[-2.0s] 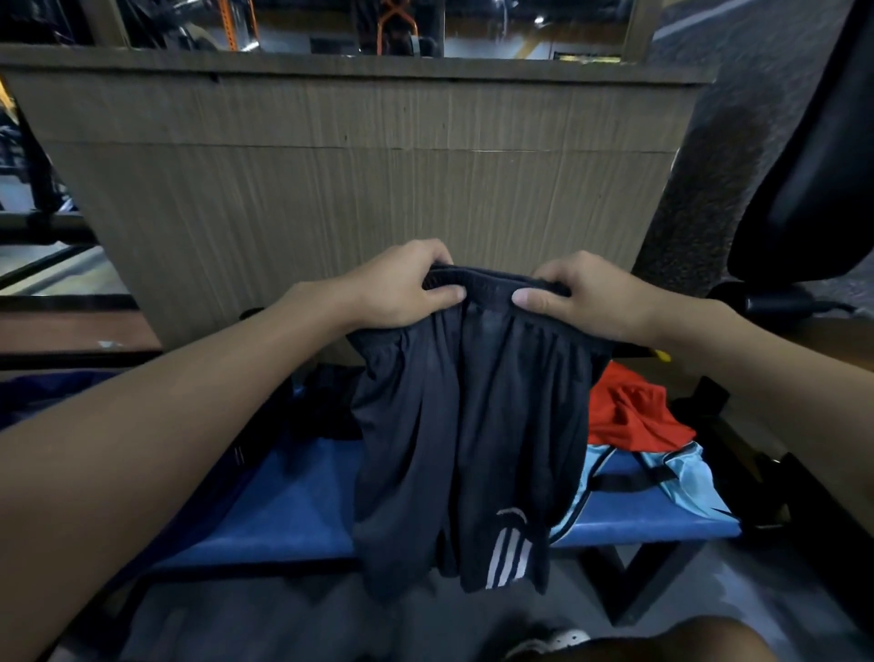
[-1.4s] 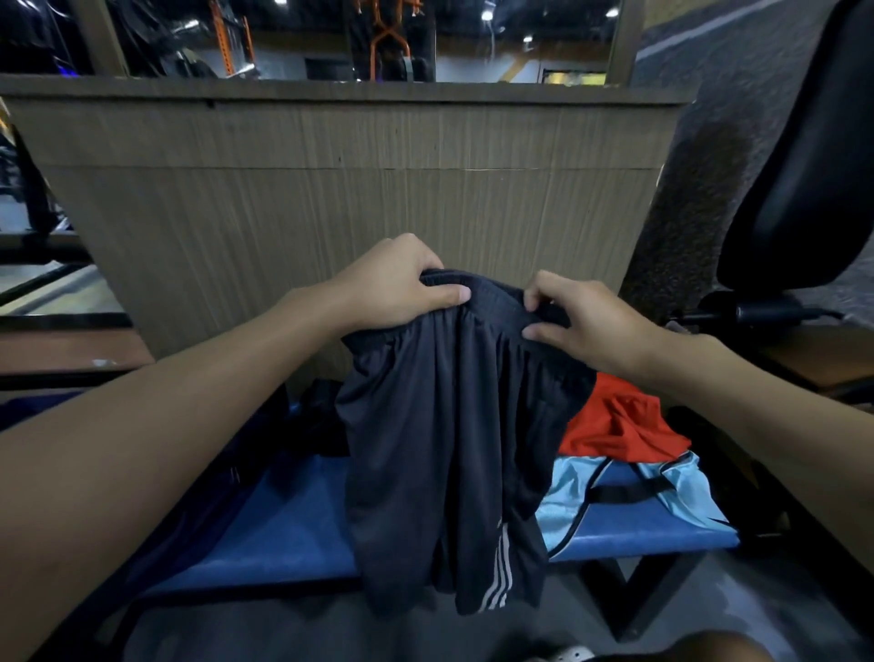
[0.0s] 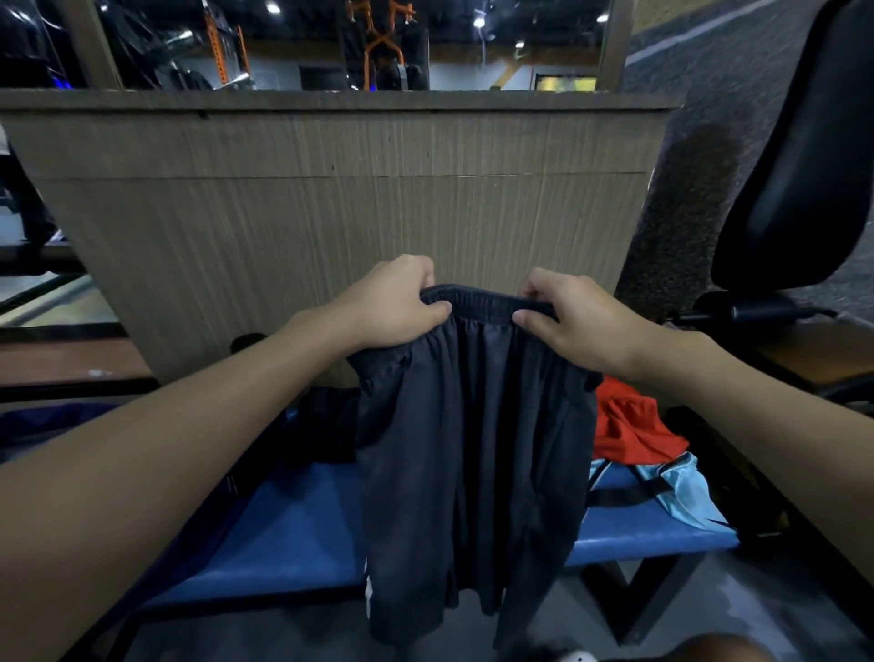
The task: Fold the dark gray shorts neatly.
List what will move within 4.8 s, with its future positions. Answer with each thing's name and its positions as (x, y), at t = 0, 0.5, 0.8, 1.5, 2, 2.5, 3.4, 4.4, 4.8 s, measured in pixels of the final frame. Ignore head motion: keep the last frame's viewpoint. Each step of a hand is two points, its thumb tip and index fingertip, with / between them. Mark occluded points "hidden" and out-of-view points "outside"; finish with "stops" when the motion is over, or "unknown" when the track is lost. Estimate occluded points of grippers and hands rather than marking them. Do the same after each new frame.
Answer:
dark gray shorts with white stripes: (471, 450) (466, 452) (454, 447) (450, 434) (453, 451) (445, 448) (456, 452) (466, 439) (476, 442)
left hand: (449, 303)/(425, 303) (422, 282)/(440, 292) (434, 271)/(430, 292) (417, 281)/(410, 298) (397, 298)/(421, 309) (413, 283)/(441, 298) (450, 283)/(419, 313) (450, 297)/(443, 294) (464, 303)/(448, 306)
right hand: (511, 313)/(522, 309) (506, 318)/(513, 320) (486, 319)/(488, 288) (510, 311)/(502, 300) (509, 313)/(504, 301) (525, 303)/(517, 287) (499, 292)/(503, 289) (506, 273)/(501, 246) (500, 283)/(493, 257)

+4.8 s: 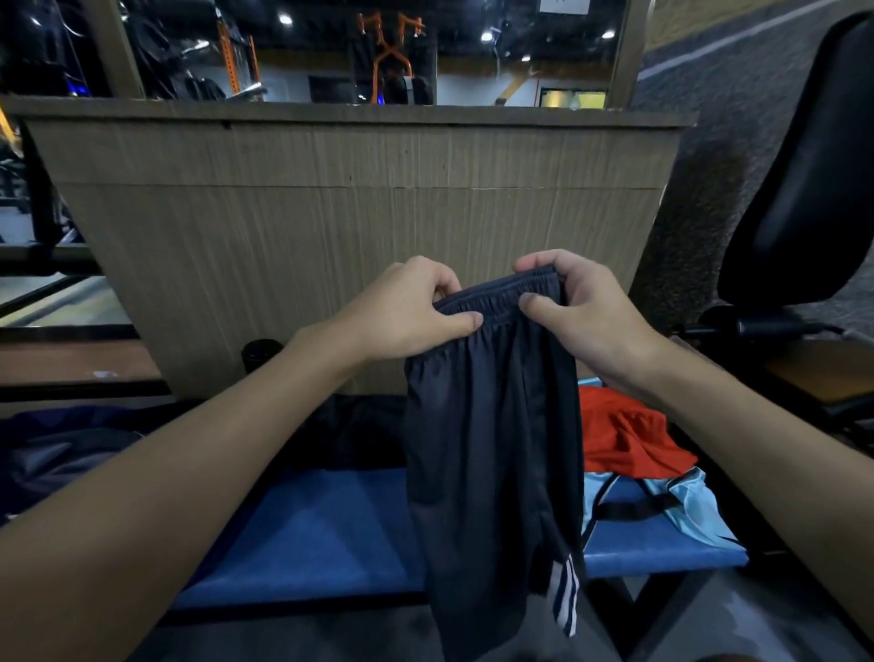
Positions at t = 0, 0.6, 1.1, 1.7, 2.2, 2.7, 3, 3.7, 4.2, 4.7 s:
dark gray shorts with white stripes: (494, 453) (469, 454) (460, 453) (345, 359) (483, 484) (497, 486) (452, 470) (410, 493) (411, 493) (413, 479)
left hand: (484, 315)/(467, 317) (451, 287)/(467, 289) (434, 288)/(446, 284) (455, 208)/(460, 220) (504, 493)/(505, 468) (497, 494)/(491, 463) (484, 430)/(494, 447) (372, 471)/(360, 489) (382, 479)/(370, 481) (370, 477)/(369, 473)
right hand: (519, 296)/(513, 270) (440, 345)/(472, 275) (468, 295)/(476, 269) (462, 234)/(469, 251) (596, 452)/(604, 457) (594, 445)/(613, 444) (469, 471)/(491, 444) (462, 471)/(480, 480) (452, 492)/(463, 484) (462, 467)/(471, 454)

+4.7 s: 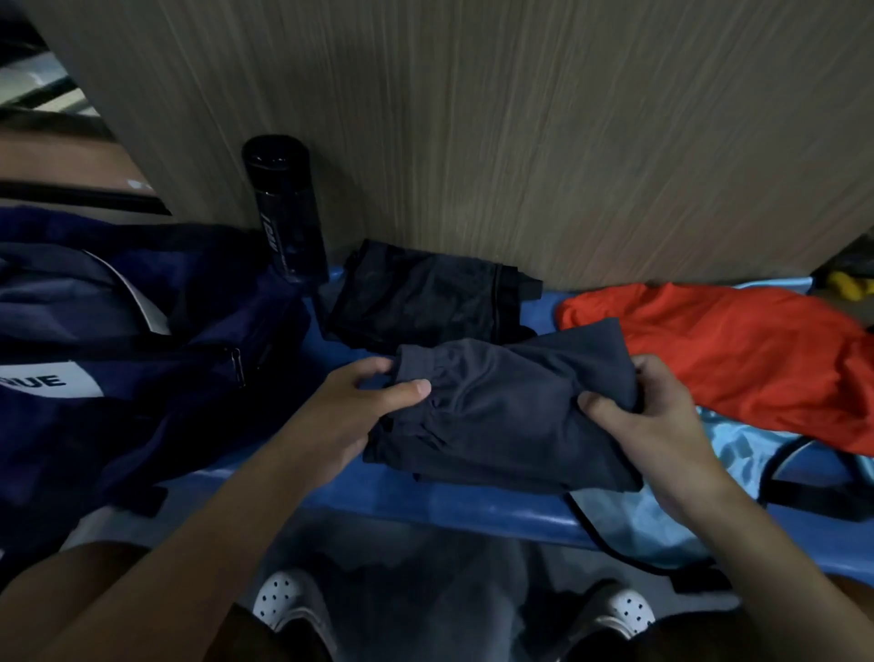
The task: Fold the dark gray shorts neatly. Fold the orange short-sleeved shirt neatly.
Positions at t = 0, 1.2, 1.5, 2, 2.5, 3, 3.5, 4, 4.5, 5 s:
dark gray shorts with white stripes: (505, 410) (458, 294) stops
orange short-sleeved shirt: (737, 352) (737, 352) (737, 352) (737, 352) (737, 352) (747, 349) (708, 396) (688, 385) (685, 385) (716, 377)
left hand: (431, 385)/(428, 375) (452, 327)/(449, 287) (440, 324)/(438, 277) (456, 308)/(454, 266) (623, 343)/(616, 302) (688, 258)/(686, 265) (624, 314)/(608, 320) (755, 447)/(784, 395) (648, 346)/(631, 347) (705, 411)/(716, 404)
right hand: (579, 394)/(603, 380) (484, 316)/(485, 279) (471, 318)/(476, 277) (500, 312)/(501, 282) (720, 394)/(733, 361) (866, 334)/(862, 343) (750, 382)/(747, 385) (853, 480)/(830, 473) (825, 471)/(801, 455) (792, 444)/(772, 399)

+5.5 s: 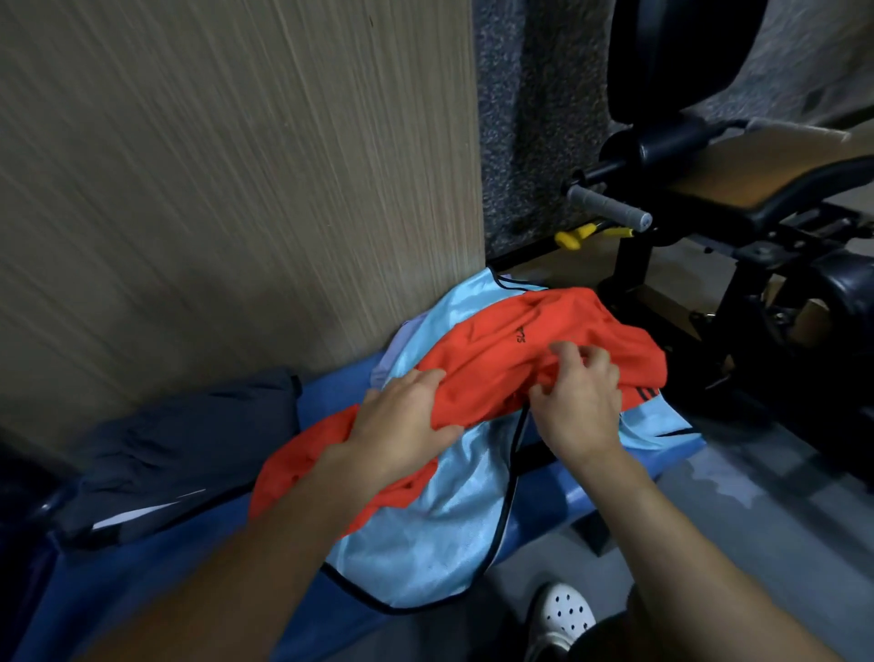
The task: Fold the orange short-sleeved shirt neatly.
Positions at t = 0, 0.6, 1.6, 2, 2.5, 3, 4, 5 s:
orange short-sleeved shirt: (471, 375) (482, 415) (462, 448) (466, 448) (446, 427) (418, 407) (297, 390) (273, 370)
left hand: (462, 423)/(446, 365) (495, 393)/(486, 348) (512, 362)/(509, 359) (524, 332)/(530, 331) (421, 289)/(440, 284) (97, 227)/(119, 286) outside unknown
right hand: (544, 385)/(556, 348) (578, 374)/(591, 383) (576, 360)/(586, 389) (603, 380)/(612, 366) (603, 376)/(606, 394) (516, 328)/(515, 320) (132, 51)/(233, 108) unknown

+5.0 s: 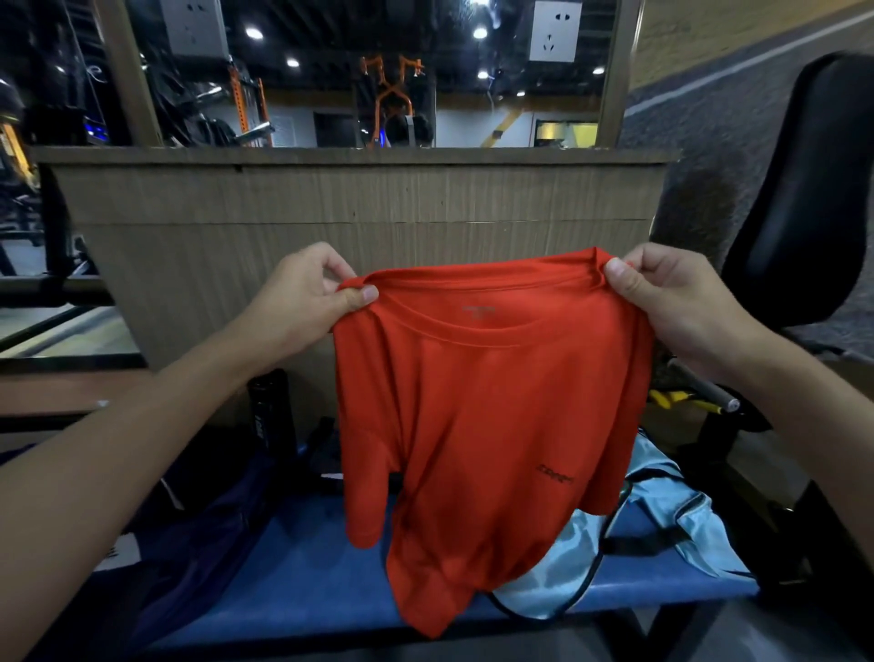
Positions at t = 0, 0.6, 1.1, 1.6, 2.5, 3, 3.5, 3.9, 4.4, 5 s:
orange short-sleeved shirt: (485, 416) (480, 427) (478, 454) (523, 449) (553, 500) (537, 503) (537, 505) (517, 518) (500, 516) (499, 502)
left hand: (375, 290)/(355, 285) (344, 236)/(348, 258) (380, 310)/(373, 294) (362, 268)/(361, 306) (417, 308)/(426, 332) (445, 320)/(439, 332) (433, 308)/(399, 344) (502, 323)/(452, 360) (502, 336)/(474, 380) (486, 336)/(492, 351)
right hand: (608, 262)/(616, 286) (626, 265)/(622, 294) (631, 279)/(645, 297) (694, 269)/(709, 293) (669, 330)/(672, 347) (672, 316)/(678, 351) (651, 332)/(650, 352) (546, 350)/(557, 374) (498, 365)/(513, 381) (510, 368)/(484, 348)

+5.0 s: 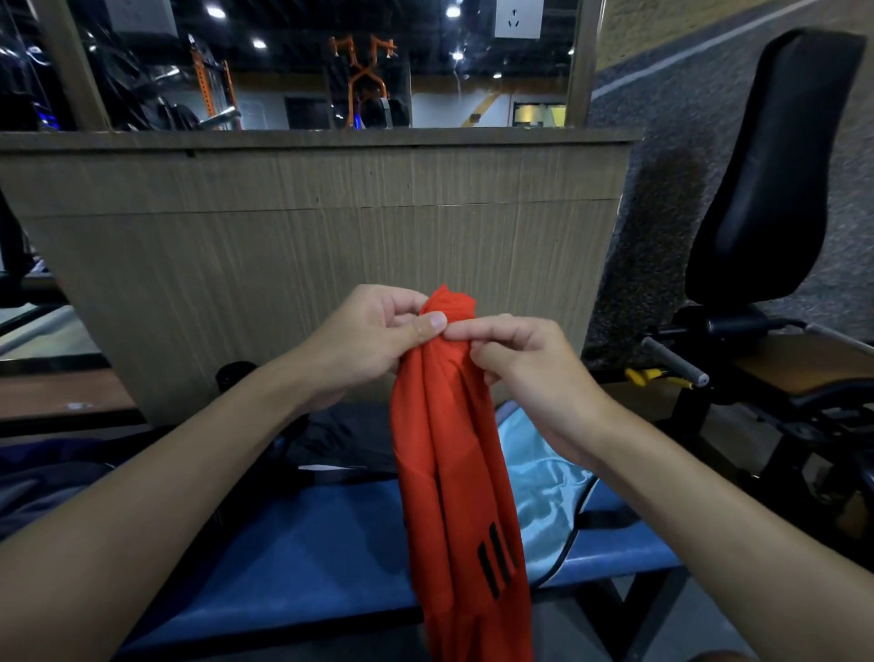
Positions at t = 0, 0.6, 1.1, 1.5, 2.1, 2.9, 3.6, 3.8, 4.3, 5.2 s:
orange short-sleeved shirt: (462, 485) (422, 494) (429, 493) (373, 453) (496, 412) (504, 492) (501, 493) (489, 498) (462, 518) (450, 510)
left hand: (446, 319)/(454, 334) (393, 336)/(405, 354) (371, 352)/(389, 361) (323, 261)/(336, 281) (538, 312)/(539, 322) (541, 408)/(548, 398) (378, 563)/(365, 558) (363, 546)/(358, 550) (337, 544)/(326, 546) (343, 518)/(337, 491)
right hand: (473, 351)/(444, 332) (446, 360)/(454, 359) (434, 341)/(435, 338) (394, 291)/(397, 296) (572, 337)/(570, 340) (570, 437)/(572, 434) (398, 525)/(391, 519) (389, 539)/(383, 525) (409, 484)/(413, 481) (350, 511)/(347, 509)

